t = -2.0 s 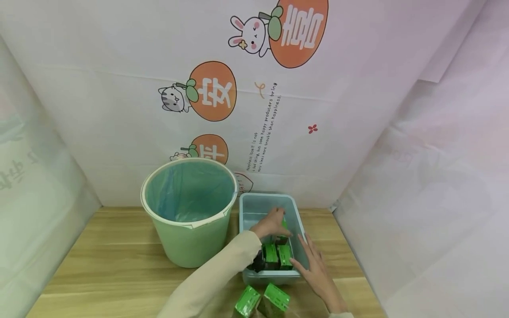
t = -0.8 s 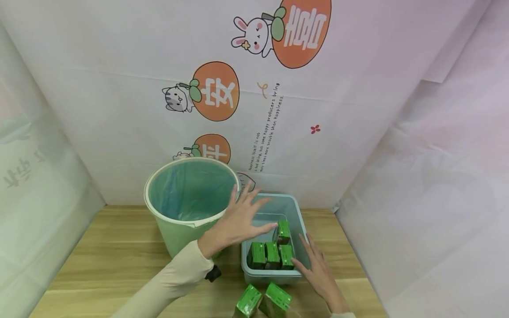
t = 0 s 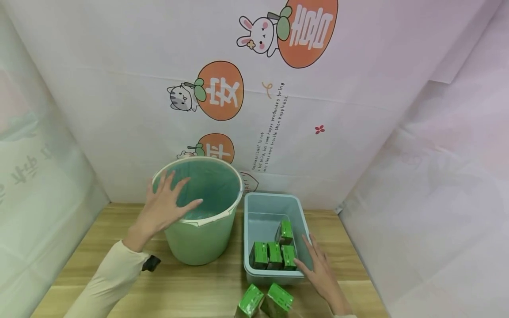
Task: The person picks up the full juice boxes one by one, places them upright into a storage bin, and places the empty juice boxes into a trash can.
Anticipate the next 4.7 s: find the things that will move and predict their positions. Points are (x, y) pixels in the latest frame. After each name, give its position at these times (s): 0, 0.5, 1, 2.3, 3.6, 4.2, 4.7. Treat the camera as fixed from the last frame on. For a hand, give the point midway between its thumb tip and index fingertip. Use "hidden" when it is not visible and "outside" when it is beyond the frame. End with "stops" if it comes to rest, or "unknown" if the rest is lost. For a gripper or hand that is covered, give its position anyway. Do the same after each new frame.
green juice box: (278, 301) (278, 301) (278, 301) (278, 301) (278, 302) (280, 301) (288, 299)
left hand: (199, 190) (176, 187) (177, 186) unknown

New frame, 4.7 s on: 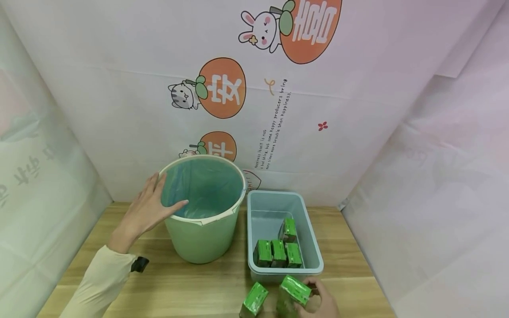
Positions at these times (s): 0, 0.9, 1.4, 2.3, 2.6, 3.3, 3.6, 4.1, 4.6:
green juice box: (292, 297) (274, 221) (257, 191) (215, 175) (217, 186) (220, 211) stops
right hand: (303, 293) (285, 213) (267, 183) (226, 165) (228, 159) (234, 174) (241, 186) (251, 215) (253, 251)

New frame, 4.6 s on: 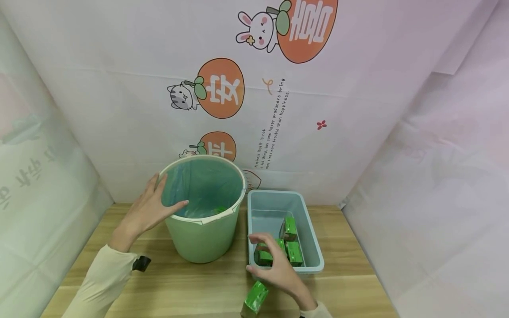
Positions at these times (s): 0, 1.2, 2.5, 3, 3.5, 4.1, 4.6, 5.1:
right hand: (253, 250) (258, 291) (256, 292) (257, 294) (256, 294) (255, 294) (259, 294) (260, 283)

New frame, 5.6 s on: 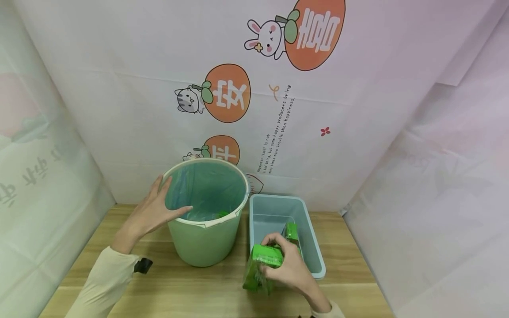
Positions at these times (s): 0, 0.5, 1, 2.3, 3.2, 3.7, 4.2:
green juice box: (262, 269) (256, 231) (242, 204) (222, 212) stops
left hand: (185, 191) (184, 191) (185, 191) (185, 191) (183, 191) (185, 192) (170, 195)
right hand: (267, 256) (260, 218) (246, 190) (220, 172) (227, 181) (248, 190) (267, 205)

